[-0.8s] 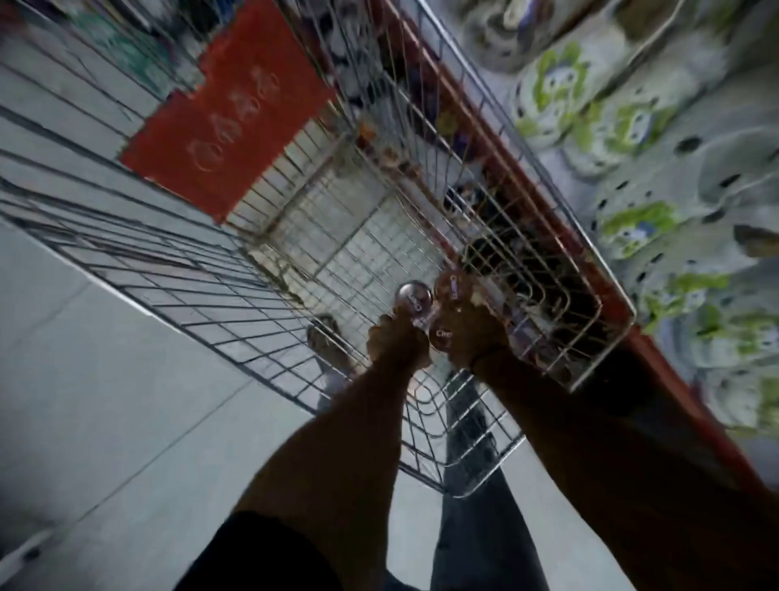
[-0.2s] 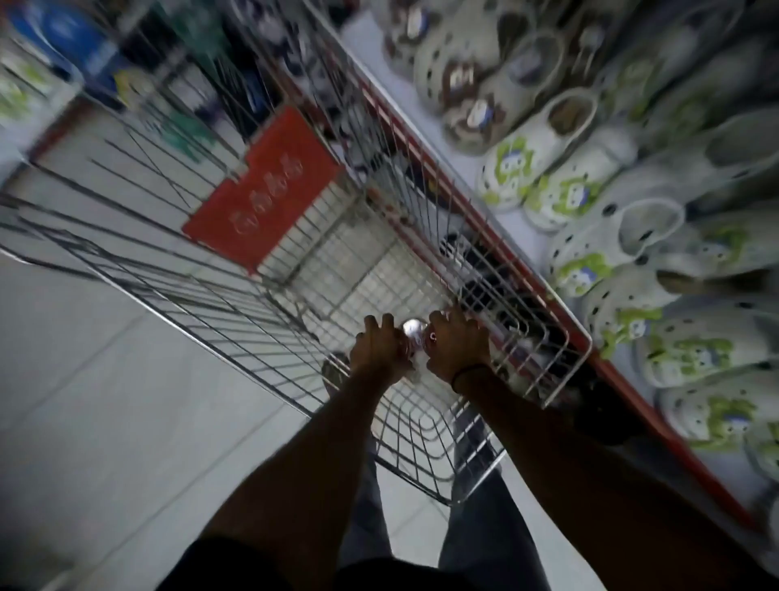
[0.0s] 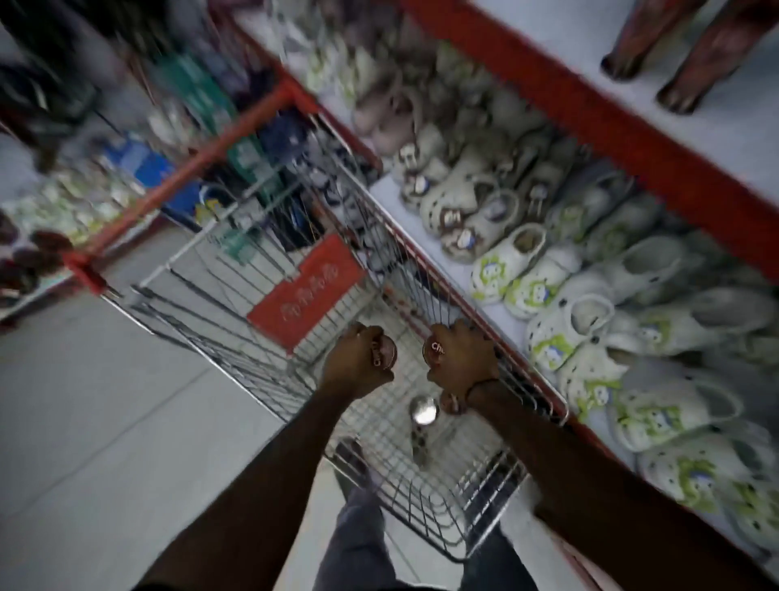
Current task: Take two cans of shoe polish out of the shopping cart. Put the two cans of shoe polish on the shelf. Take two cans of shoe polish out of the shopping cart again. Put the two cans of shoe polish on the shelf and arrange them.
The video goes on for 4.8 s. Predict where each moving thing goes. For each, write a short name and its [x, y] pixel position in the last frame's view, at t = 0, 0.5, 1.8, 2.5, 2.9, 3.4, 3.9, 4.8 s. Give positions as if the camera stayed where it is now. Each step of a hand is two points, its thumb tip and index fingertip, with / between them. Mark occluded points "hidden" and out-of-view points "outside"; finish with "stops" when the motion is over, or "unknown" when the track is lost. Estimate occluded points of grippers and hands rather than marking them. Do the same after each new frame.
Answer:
round Cherry shoe polish tin: [381, 352] [504, 139] outside outside stops
round Cherry shoe polish tin: [436, 351] [643, 122] outside stops
round Cherry shoe polish tin: [424, 411] [424, 411] [424, 411] [424, 411] [414, 409] [401, 407] [368, 237] outside
round Cherry shoe polish tin: [453, 401] [453, 401] [453, 401] [453, 401] [448, 399] [440, 415] [451, 228] outside
left hand: [392, 383]/[380, 340] [535, 192]/[536, 109] outside [433, 297]/[432, 284] [427, 419]/[431, 396] [407, 429]/[397, 388] [391, 265]/[379, 209] outside
right hand: [431, 375]/[439, 336] [619, 154]/[694, 74] outside [482, 306]/[478, 295] [451, 408]/[440, 389] [438, 435]/[435, 396] [436, 255]/[455, 193] outside

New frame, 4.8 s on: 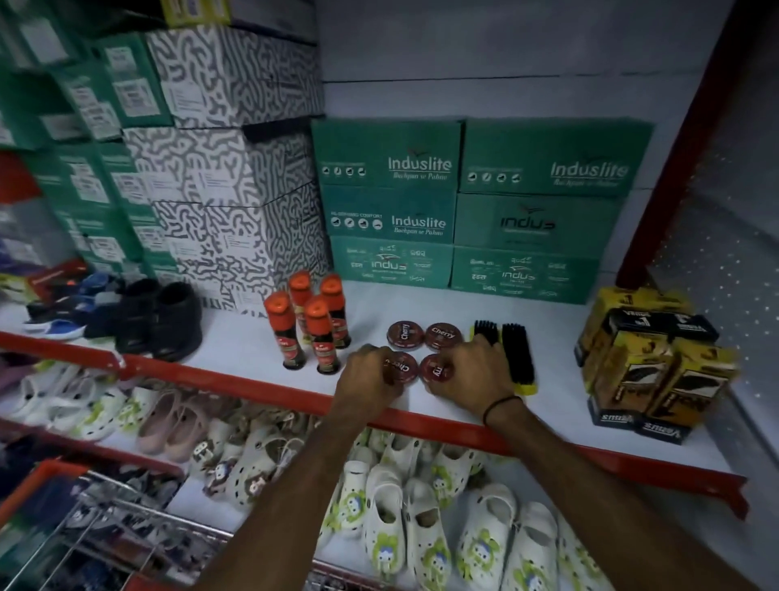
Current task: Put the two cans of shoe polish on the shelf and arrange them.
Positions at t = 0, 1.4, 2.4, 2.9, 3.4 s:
left hand: [394, 389]/[390, 371] [391, 351]/[399, 335] [393, 353]/[400, 334] [460, 360]/[455, 339] [481, 389]/[482, 345]
right hand: [426, 382]/[444, 372] [437, 349]/[434, 335] [438, 351]/[436, 336] [501, 339]/[502, 318] [520, 365]/[516, 345]

